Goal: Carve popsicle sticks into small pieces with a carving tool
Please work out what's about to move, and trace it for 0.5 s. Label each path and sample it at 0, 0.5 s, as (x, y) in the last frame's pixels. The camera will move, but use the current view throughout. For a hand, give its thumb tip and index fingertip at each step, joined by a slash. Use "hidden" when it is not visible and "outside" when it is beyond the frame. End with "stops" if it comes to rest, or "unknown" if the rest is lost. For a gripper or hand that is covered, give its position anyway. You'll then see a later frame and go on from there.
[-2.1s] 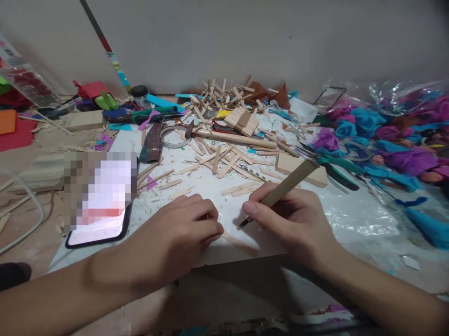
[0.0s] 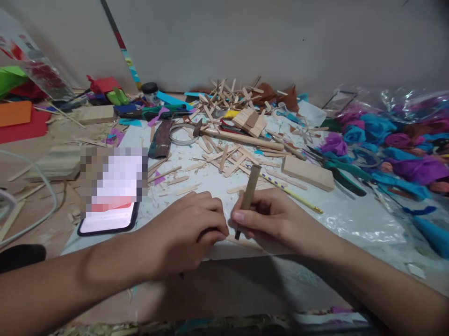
right hand: (223, 223)/(238, 231) (227, 206)/(244, 213)

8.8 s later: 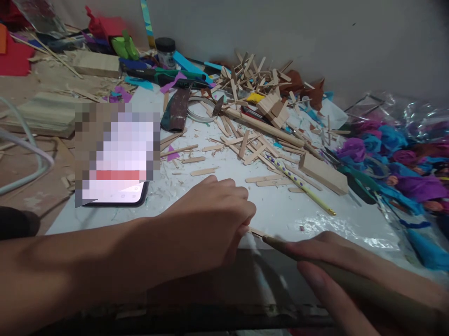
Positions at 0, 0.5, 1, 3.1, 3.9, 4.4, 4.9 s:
carving tool with olive-green handle: hidden hidden (343, 264) hidden (298, 284) (301, 293) (304, 303)
wooden popsicle stick: (258, 233) (259, 234) (256, 232) (249, 230) (251, 230) stops

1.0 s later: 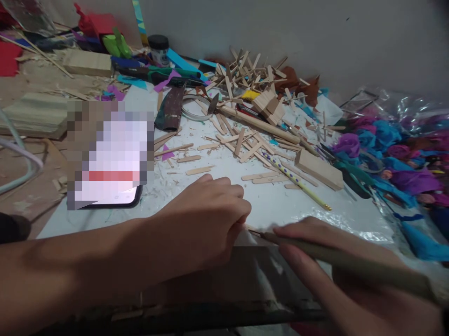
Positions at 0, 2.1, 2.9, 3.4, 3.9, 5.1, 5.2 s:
carving tool with olive-green handle: (337, 259) hidden (294, 279) (297, 289) (300, 298) (310, 285) (310, 286)

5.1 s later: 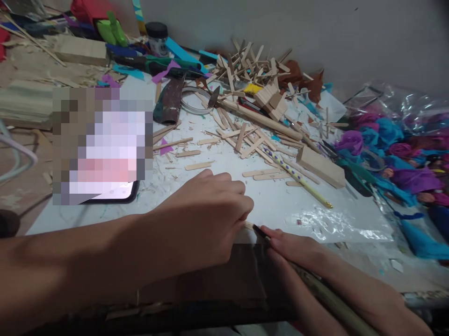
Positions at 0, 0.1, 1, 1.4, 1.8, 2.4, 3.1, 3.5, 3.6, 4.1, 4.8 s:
carving tool with olive-green handle: (312, 283) (311, 284) (341, 295) (327, 294) (327, 294) (336, 290) (335, 291) (330, 294) (327, 298) (330, 296) (333, 295)
right hand: (278, 260)/(275, 246) (275, 263)/(273, 247) (277, 246)/(272, 240) (280, 254)/(265, 244) (278, 251)/(268, 242) (275, 251)/(267, 241) (274, 249)/(266, 239) (276, 246)/(270, 232) (275, 246)/(269, 230) (274, 250)/(266, 240) (275, 245)/(267, 234)

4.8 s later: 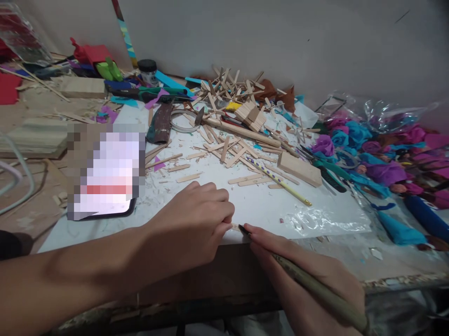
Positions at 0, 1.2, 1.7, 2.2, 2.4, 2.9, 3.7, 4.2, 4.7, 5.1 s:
carving tool with olive-green handle: (300, 276) (325, 279) (326, 282) (323, 267) (317, 262) (312, 266) (305, 261) (307, 261) (303, 253) (307, 253)
wooden popsicle stick: (235, 226) (236, 224) (236, 224) (235, 223) (234, 223) (235, 229) (234, 229) (236, 229) (235, 229) (239, 238)
right hand: (255, 241)/(249, 232) (275, 240)/(263, 234) (271, 239)/(262, 235) (271, 233)/(264, 230) (268, 239)/(264, 228) (260, 237)/(263, 250) (257, 231)/(259, 245) (255, 233)/(258, 243) (254, 232)/(257, 243) (261, 231)/(265, 234)

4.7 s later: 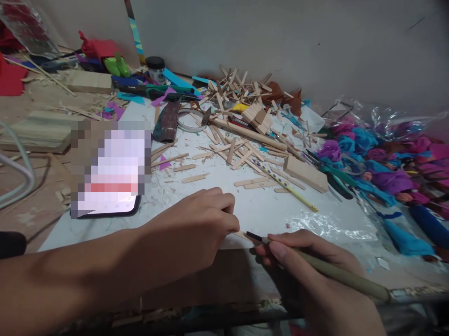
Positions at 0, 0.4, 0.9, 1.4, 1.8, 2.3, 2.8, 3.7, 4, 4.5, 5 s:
carving tool with olive-green handle: (316, 263) (320, 263) (315, 240) (315, 248) (312, 250) (315, 255) (277, 206) (301, 219) (299, 221) (290, 217) (266, 202)
wooden popsicle stick: (241, 234) (246, 243) (246, 244) (245, 243) (244, 243) (244, 243) (247, 245) stops
right hand: (264, 239)/(265, 249) (271, 238)/(273, 240) (269, 226)/(268, 244) (262, 236)/(260, 245) (260, 236)/(257, 246) (260, 238)/(260, 254) (242, 227)/(250, 234) (256, 221)/(260, 237) (254, 226)/(257, 238) (251, 225)/(254, 239) (239, 233)/(250, 236)

